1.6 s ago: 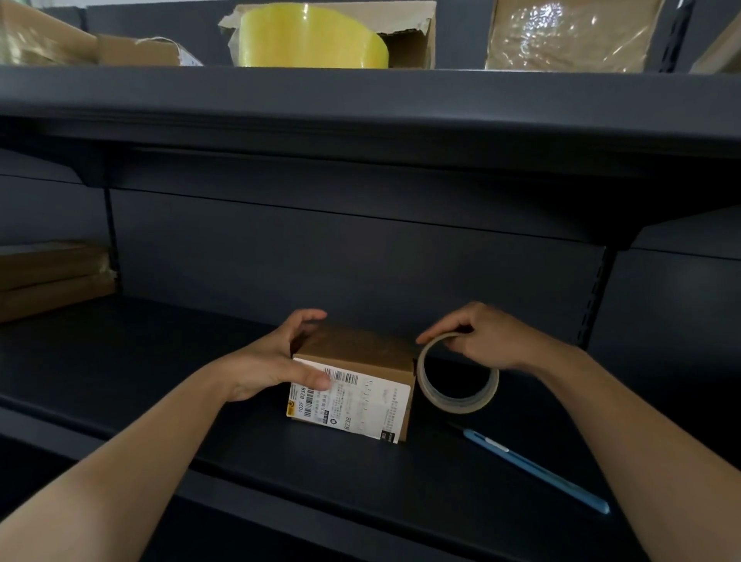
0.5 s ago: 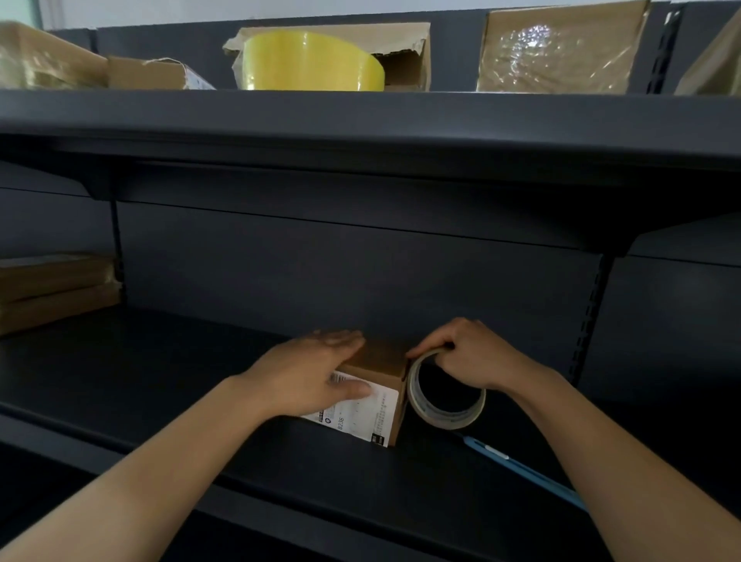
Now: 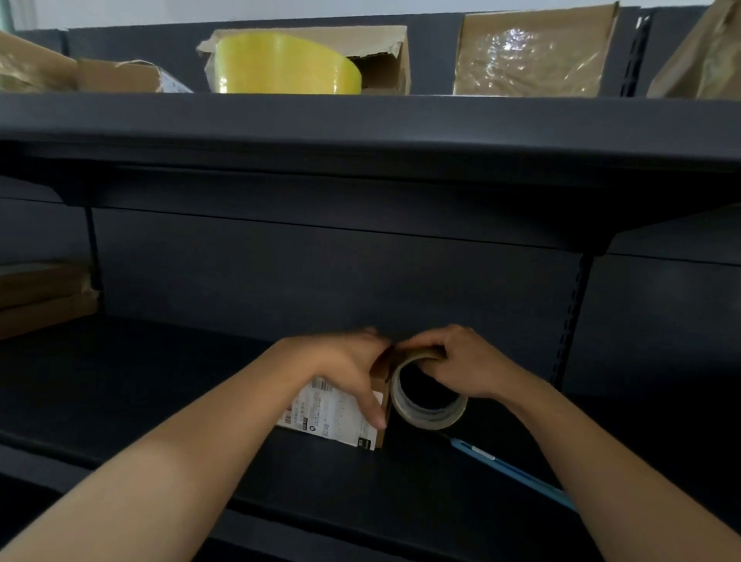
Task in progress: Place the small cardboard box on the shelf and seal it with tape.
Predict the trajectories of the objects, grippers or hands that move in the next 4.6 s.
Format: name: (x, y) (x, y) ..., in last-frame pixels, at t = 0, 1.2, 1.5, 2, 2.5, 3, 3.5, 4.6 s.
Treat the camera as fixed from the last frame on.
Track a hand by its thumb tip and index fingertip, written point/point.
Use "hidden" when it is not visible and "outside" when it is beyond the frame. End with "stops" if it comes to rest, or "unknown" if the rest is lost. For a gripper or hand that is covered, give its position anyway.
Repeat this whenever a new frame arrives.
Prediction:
small cardboard box with white label: (336, 406) (336, 388) (334, 389) (334, 399) (335, 405) (349, 382) (314, 385) (333, 371)
roll of clear tape with yellow-green print: (428, 390) (429, 348) (421, 355) (425, 356) (419, 356) (392, 323) (357, 393) (342, 427)
left hand: (384, 429)/(400, 356) (336, 376)/(340, 312) (337, 375)/(336, 302) (348, 356)/(395, 320) (392, 388)/(383, 325) (356, 366)/(383, 298) (322, 382)/(375, 317) (348, 346)/(359, 307)
right hand: (422, 363)/(388, 346) (424, 318)/(397, 309) (409, 325)/(386, 315) (412, 323)/(388, 315) (406, 320)/(381, 313) (377, 285)/(381, 252) (351, 347)/(349, 347) (322, 373)/(328, 367)

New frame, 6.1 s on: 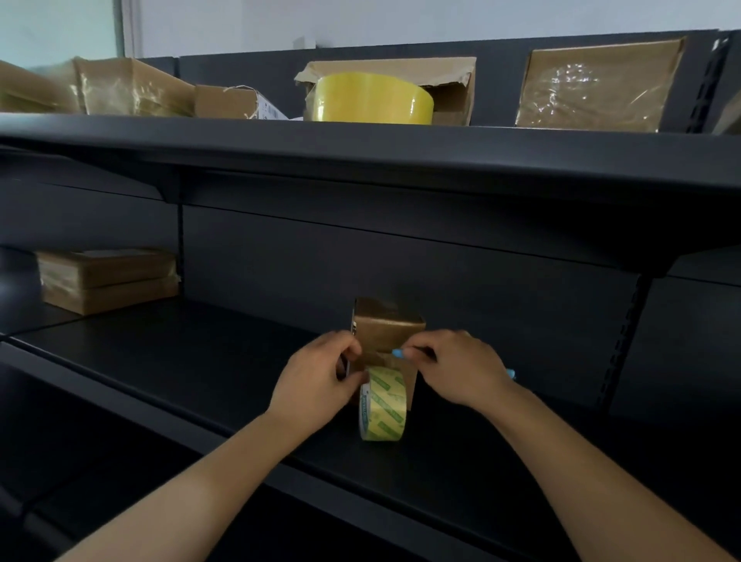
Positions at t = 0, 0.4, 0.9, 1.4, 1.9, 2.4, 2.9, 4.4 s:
blue utility knife: (446, 363) (431, 350) (420, 338) (422, 337) (443, 338) (441, 338) (447, 344) (403, 338)
left hand: (367, 378)/(361, 358) (368, 374)/(367, 361) (373, 367)/(374, 363) (365, 385)/(377, 376) (367, 381)/(379, 372) (367, 380)/(379, 372) (365, 380)/(377, 371) (367, 363)/(381, 365)
right hand: (404, 343)/(394, 348) (386, 332)/(396, 325) (373, 336)/(389, 305) (373, 339)/(387, 304) (401, 336)/(401, 302) (398, 356)/(410, 354) (394, 339)/(411, 340) (379, 362)/(382, 361)

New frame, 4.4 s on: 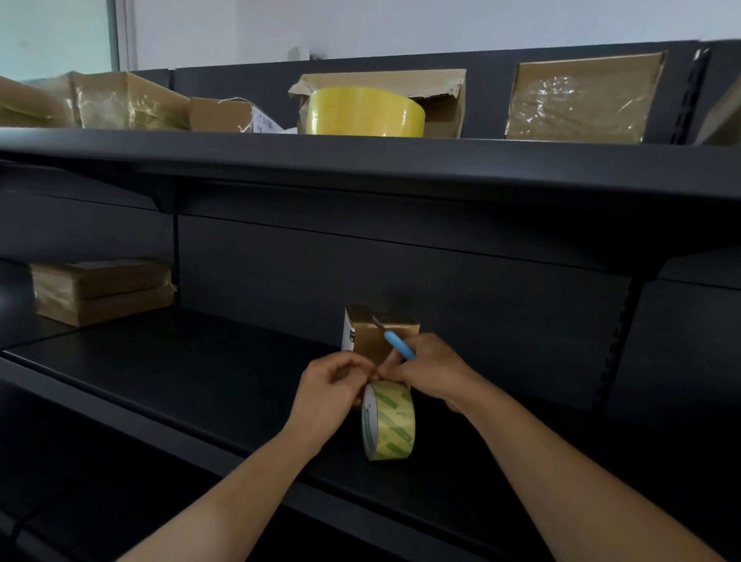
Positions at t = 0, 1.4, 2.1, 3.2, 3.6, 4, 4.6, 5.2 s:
small cardboard box with white label: (376, 345) (377, 358) (380, 357) (397, 370) (404, 354) (382, 295) (272, 285) (221, 296)
roll of clear tape with yellow-green print: (389, 421) (303, 387) stops
blue utility knife: (399, 345) (432, 439) stops
left hand: (365, 370)/(378, 373) (263, 404)/(260, 403) (373, 350)/(345, 357) (409, 364)/(391, 353) (395, 346)/(397, 331) (375, 293)/(374, 271) (234, 272)/(238, 258) (165, 278)/(178, 268)
right hand: (376, 369)/(379, 369) (378, 353)/(431, 320) (378, 378)/(419, 314) (434, 354)/(436, 344) (438, 345)/(438, 339) (417, 290)/(422, 286) (285, 276)/(291, 274) (207, 282)/(213, 282)

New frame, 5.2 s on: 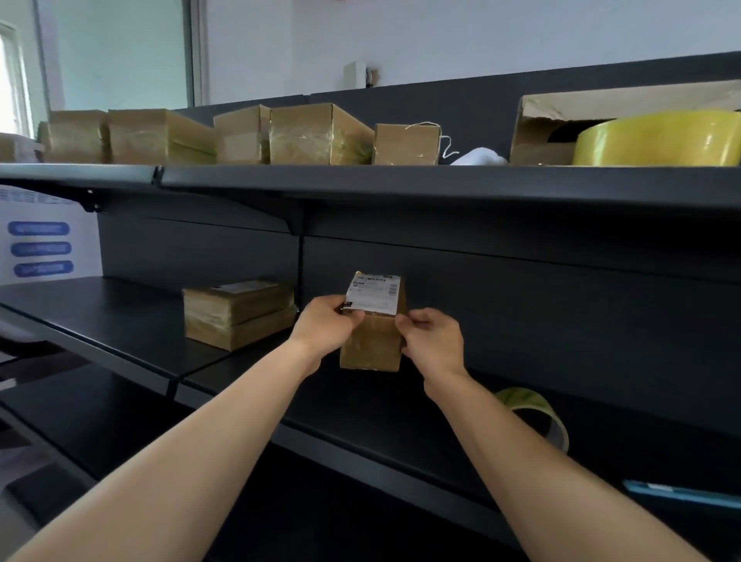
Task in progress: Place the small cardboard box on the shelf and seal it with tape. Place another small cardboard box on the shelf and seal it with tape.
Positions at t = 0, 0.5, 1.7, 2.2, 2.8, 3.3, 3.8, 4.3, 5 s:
small cardboard box with white label: (374, 321) (322, 324) (302, 314) (297, 320) stops
left hand: (360, 309)/(365, 298) (306, 305)/(297, 304) (278, 312)/(261, 291) (347, 290)/(336, 268) (540, 313)/(524, 285) outside outside outside outside
right hand: (397, 312)/(403, 312) (337, 311)/(337, 313) (300, 315)/(294, 310) (372, 304)/(365, 299) (569, 323)/(556, 316) outside outside outside outside

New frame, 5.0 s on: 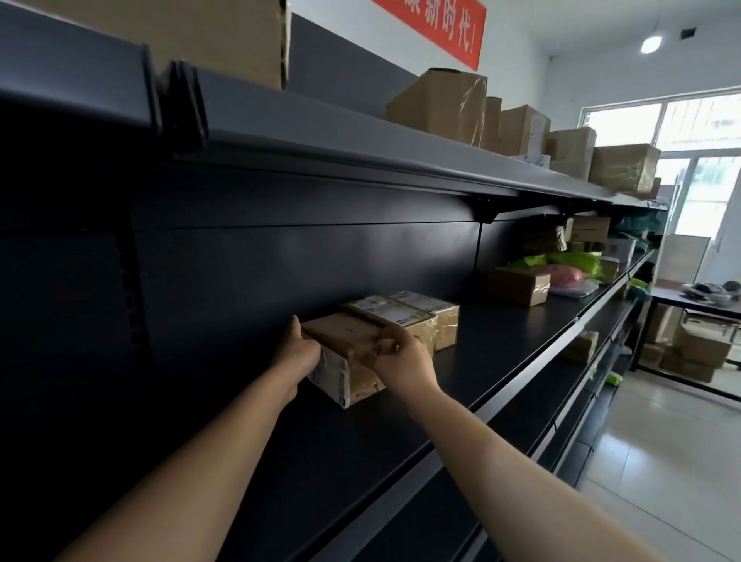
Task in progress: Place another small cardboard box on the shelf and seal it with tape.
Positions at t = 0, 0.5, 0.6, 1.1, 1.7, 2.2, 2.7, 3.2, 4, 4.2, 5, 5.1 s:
small cardboard box with torn surface: (344, 357) (318, 360) (307, 354) (230, 367) (89, 379) outside outside outside hidden hidden hidden hidden
left hand: (312, 344)/(292, 311) (282, 331)/(264, 312) (267, 327)/(250, 308) (205, 338)/(196, 313) (49, 339)/outside outside outside outside unknown
right hand: (363, 351)/(382, 325) (321, 334)/(350, 323) (319, 316)/(339, 320) (288, 302)/(291, 344) (160, 355)/(172, 344) outside outside outside outside unknown

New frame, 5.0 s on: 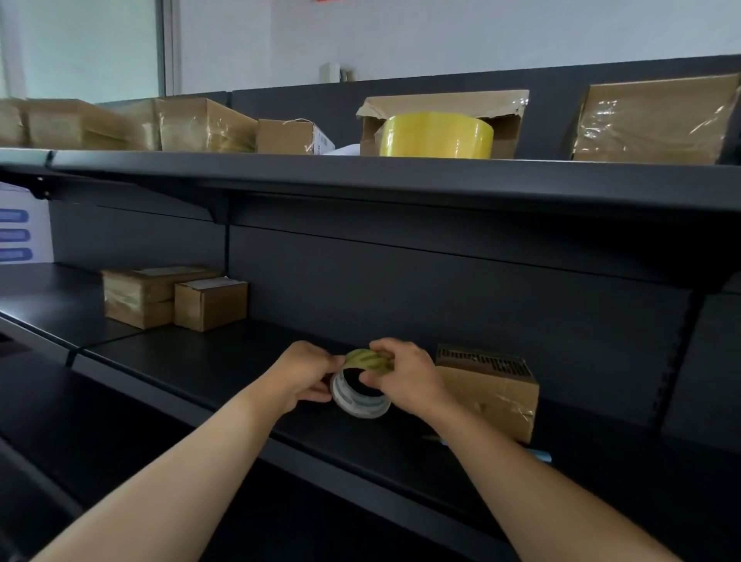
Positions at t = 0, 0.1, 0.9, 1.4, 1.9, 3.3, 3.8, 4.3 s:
roll of clear tape with yellow-green print: (362, 384) (362, 375) (372, 347) (391, 331) (403, 324) (488, 322) (573, 336) (571, 363)
left hand: (348, 358)/(344, 366) (349, 354)/(346, 355) (338, 338)/(343, 334) (355, 343)/(361, 340) (366, 334)/(373, 336) (409, 310)/(418, 306) (407, 323)/(417, 320) (416, 346)/(423, 342)
right hand: (360, 371)/(368, 338) (366, 370)/(370, 335) (385, 359)/(388, 329) (406, 348)/(405, 315) (419, 339)/(422, 297) (524, 311)/(509, 278) (592, 312)/(577, 294) (585, 339)/(561, 326)

